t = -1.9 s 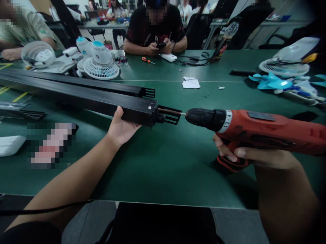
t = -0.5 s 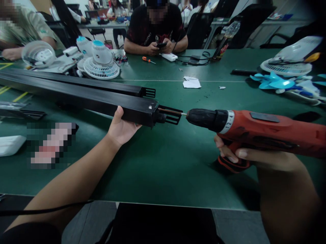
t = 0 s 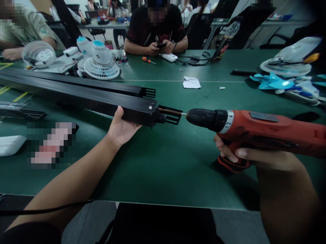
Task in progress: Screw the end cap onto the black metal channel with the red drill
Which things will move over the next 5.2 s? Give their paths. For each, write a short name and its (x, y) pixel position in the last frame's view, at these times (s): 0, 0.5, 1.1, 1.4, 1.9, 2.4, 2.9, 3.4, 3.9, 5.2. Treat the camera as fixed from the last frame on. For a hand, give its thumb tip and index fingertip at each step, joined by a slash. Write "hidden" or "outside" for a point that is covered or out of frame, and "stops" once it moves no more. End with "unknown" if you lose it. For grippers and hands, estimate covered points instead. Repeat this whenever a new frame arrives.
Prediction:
black metal channel with end cap: (83, 98) (82, 98) (82, 99) (82, 98) (82, 99) (82, 98) (82, 99) (80, 99) (78, 99) (75, 99)
left hand: (120, 102)/(139, 101) (120, 103)/(137, 100) (120, 102)/(138, 101) (120, 102)/(138, 99) (118, 102)/(136, 99) (118, 103)/(136, 99) (119, 103)/(136, 99) (119, 103)/(136, 100) (113, 105)/(134, 100) (109, 106)/(133, 102)
right hand: (229, 152)/(217, 145) (229, 151)/(216, 145) (231, 152)/(217, 144) (230, 151)/(217, 144) (230, 152)/(219, 147) (230, 152)/(217, 145) (228, 153)/(217, 145) (228, 152)/(218, 145) (230, 156)/(219, 149) (233, 160)/(217, 150)

